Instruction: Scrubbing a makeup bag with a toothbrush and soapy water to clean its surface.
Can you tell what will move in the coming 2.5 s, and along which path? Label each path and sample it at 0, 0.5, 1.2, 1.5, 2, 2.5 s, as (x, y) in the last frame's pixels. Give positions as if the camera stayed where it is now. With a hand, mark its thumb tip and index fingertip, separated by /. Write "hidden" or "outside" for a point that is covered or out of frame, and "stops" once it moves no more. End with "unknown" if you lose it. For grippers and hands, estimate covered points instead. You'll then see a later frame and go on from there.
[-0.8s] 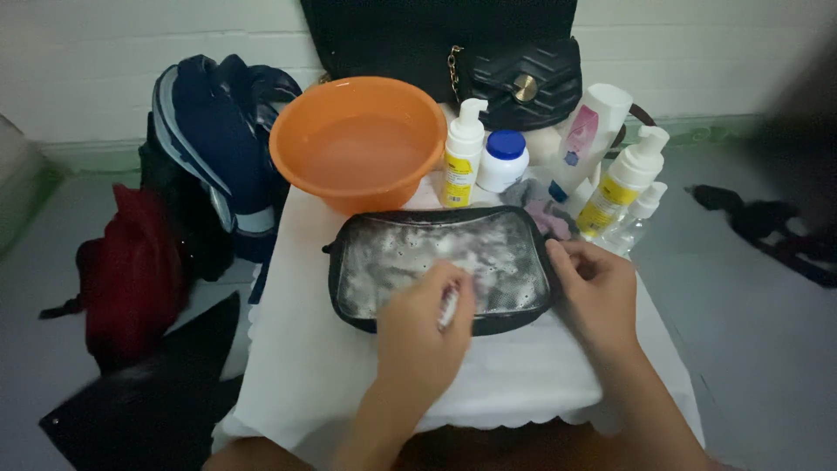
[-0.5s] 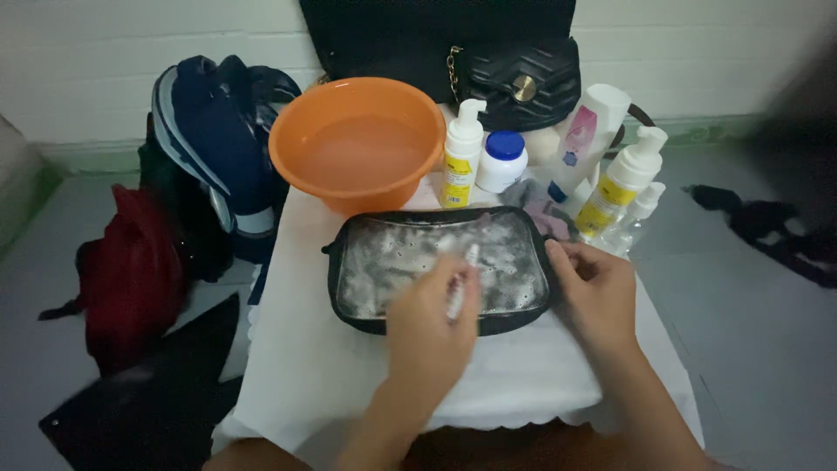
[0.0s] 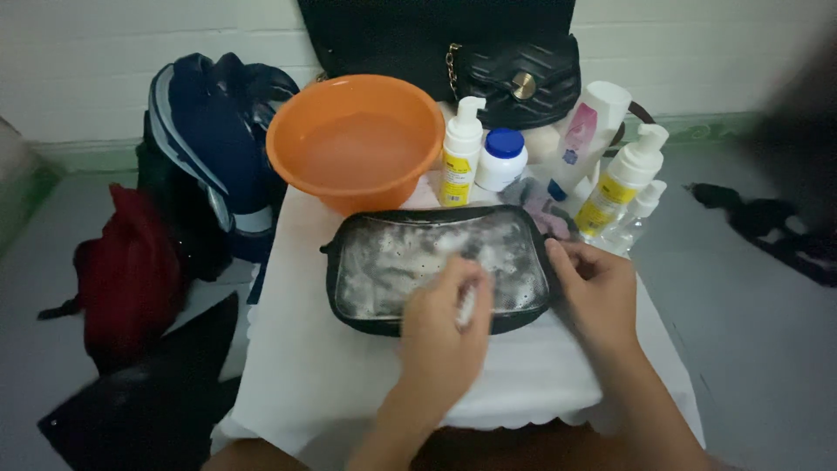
white toothbrush with pink head: (471, 288) (411, 330) (318, 274) stops
left hand: (488, 286)/(484, 283) (417, 350)/(415, 342) (300, 276)/(309, 277) (301, 272)/(315, 279) stops

